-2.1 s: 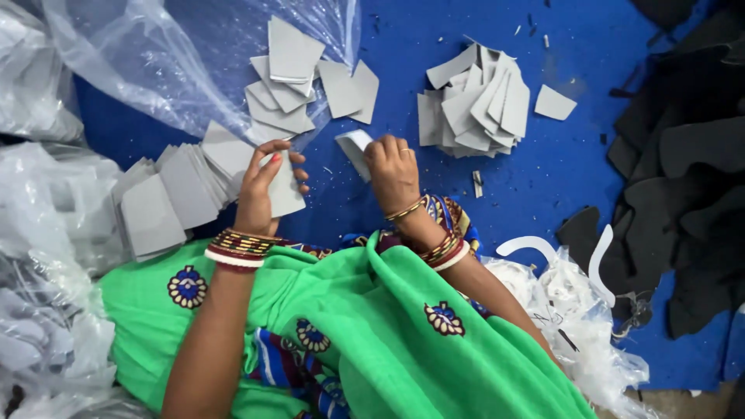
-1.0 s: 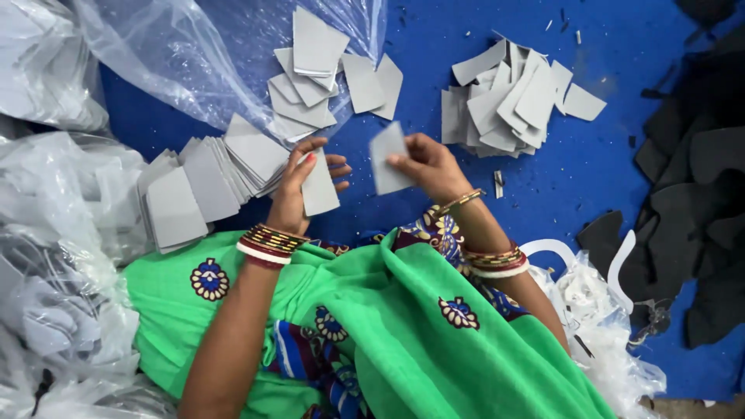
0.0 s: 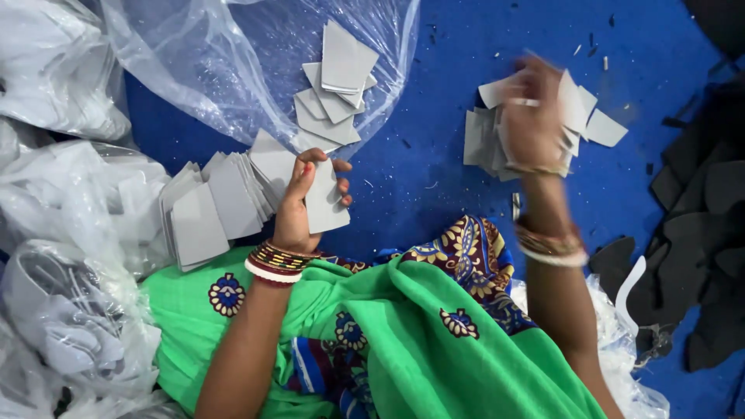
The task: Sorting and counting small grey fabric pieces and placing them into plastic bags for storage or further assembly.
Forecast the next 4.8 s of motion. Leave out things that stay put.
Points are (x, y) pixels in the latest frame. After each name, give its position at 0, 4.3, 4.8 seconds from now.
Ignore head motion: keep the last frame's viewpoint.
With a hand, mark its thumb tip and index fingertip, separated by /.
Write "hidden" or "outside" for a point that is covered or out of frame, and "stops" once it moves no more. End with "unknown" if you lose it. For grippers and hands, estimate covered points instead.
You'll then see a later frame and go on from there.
fanned pile of grey fabric pieces: (334, 91) (420, 173) (418, 172)
right hand: (494, 89)/(509, 70) (360, 185)/(351, 163) (360, 185)/(350, 164)

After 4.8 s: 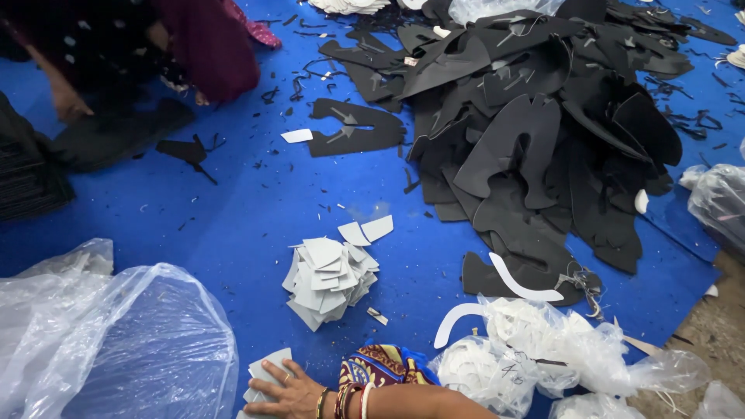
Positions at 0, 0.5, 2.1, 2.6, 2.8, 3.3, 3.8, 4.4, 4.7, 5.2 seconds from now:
fanned pile of grey fabric pieces: (268, 376) (267, 373) (261, 375) (252, 380) (251, 376) (237, 411) (260, 388) (274, 384) stops
grey fabric piece: hidden hidden hidden hidden hidden hidden hidden (276, 349) (280, 368) hidden
right hand: (268, 417)/(246, 412) outside/(246, 404) (265, 400)/(245, 380) outside/(231, 406) (255, 406)/(237, 384) (265, 407)/(246, 382) (269, 392)/(253, 371) (286, 361)/(279, 328) (285, 364)/(279, 345) (302, 293)/(301, 272)

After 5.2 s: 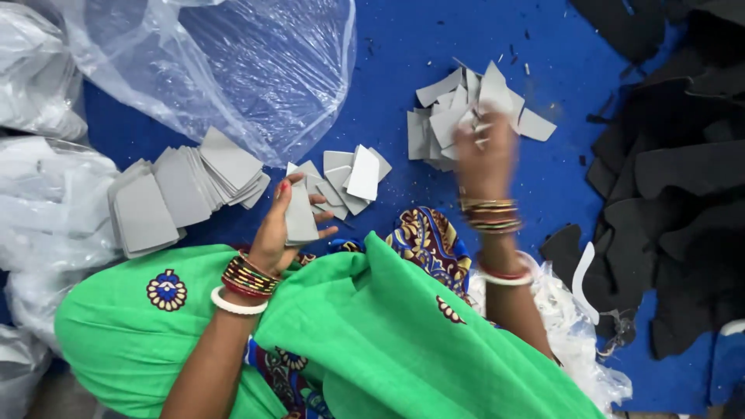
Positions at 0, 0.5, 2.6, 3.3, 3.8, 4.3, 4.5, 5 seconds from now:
small stack of grey fabric pieces: (299, 213) (292, 207) (306, 182) (300, 201) (304, 199) (299, 197) stops
grey fabric piece: hidden hidden hidden (365, 157) (406, 149) hidden hidden hidden
left hand: (285, 186)/(300, 177) (297, 193)/(294, 170) (298, 219)/(306, 193) (282, 176)/(303, 161) (282, 177)/(296, 164) (277, 173)/(295, 165) (287, 172)/(296, 154) (282, 169)/(292, 157)
right hand: (450, 132)/(469, 112) (366, 184)/(366, 145) (329, 186)/(327, 160) (357, 179)/(364, 133) (429, 149)/(426, 130) (369, 182)/(368, 148) (383, 166)/(388, 156) (347, 190)/(357, 161)

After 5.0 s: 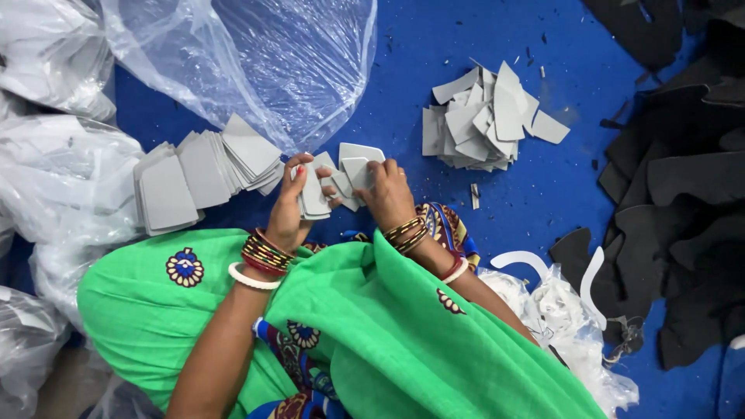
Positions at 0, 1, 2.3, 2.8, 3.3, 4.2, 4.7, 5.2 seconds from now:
large tied plastic bag of pieces: (26, 343) (26, 343) (26, 343) (26, 343) (26, 343) (52, 380) (160, 360) (69, 293)
left hand: (299, 169)/(308, 158) (301, 167)/(310, 151) outside outside outside outside/(90, 382) outside outside

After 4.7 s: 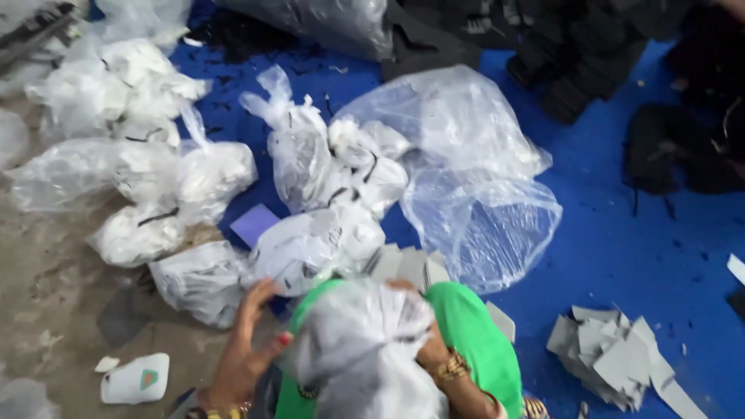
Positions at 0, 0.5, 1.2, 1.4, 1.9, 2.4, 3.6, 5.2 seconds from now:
large tied plastic bag of pieces: (363, 349) (351, 285) (310, 302) (309, 351) (333, 353) (332, 354) hidden (246, 247)
long tied plastic bag of pieces: (262, 265) (262, 265) (262, 265) (262, 265) (262, 265) (262, 265) (327, 323) hidden
left hand: (283, 338)/(284, 305) (251, 297)/(270, 284) (189, 303)/(192, 317) (145, 317)/(156, 334) (256, 357)/(223, 339) (300, 364)/(270, 327) (287, 344)/(297, 351) (138, 296)/(149, 281)
right hand: (421, 327)/(414, 295) (393, 289)/(379, 272) (404, 293)/(402, 277) (400, 276)/(395, 264) (366, 330)/(364, 304) (376, 380)/(366, 316) (327, 392)/(339, 375) unknown

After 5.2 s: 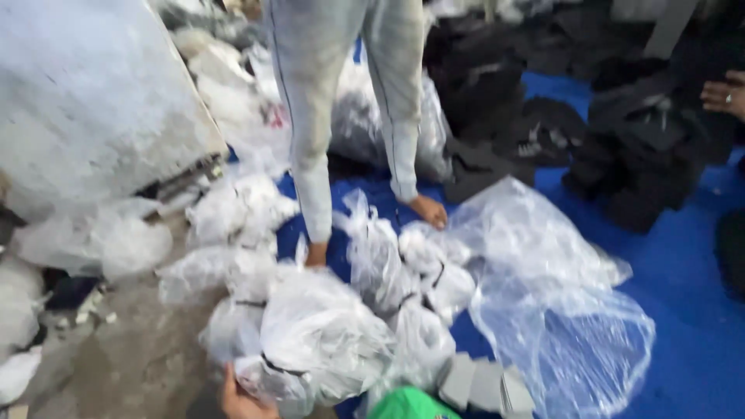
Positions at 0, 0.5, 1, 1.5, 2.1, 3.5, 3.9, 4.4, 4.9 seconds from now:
large tied plastic bag of pieces: (312, 340) (327, 352) (347, 369) (373, 390) (373, 399) (271, 415) stops
tied plastic bag with handwritten numbers: (372, 256) (372, 256) (372, 256) (372, 256) hidden (372, 235) (365, 230) (361, 229) (352, 253)

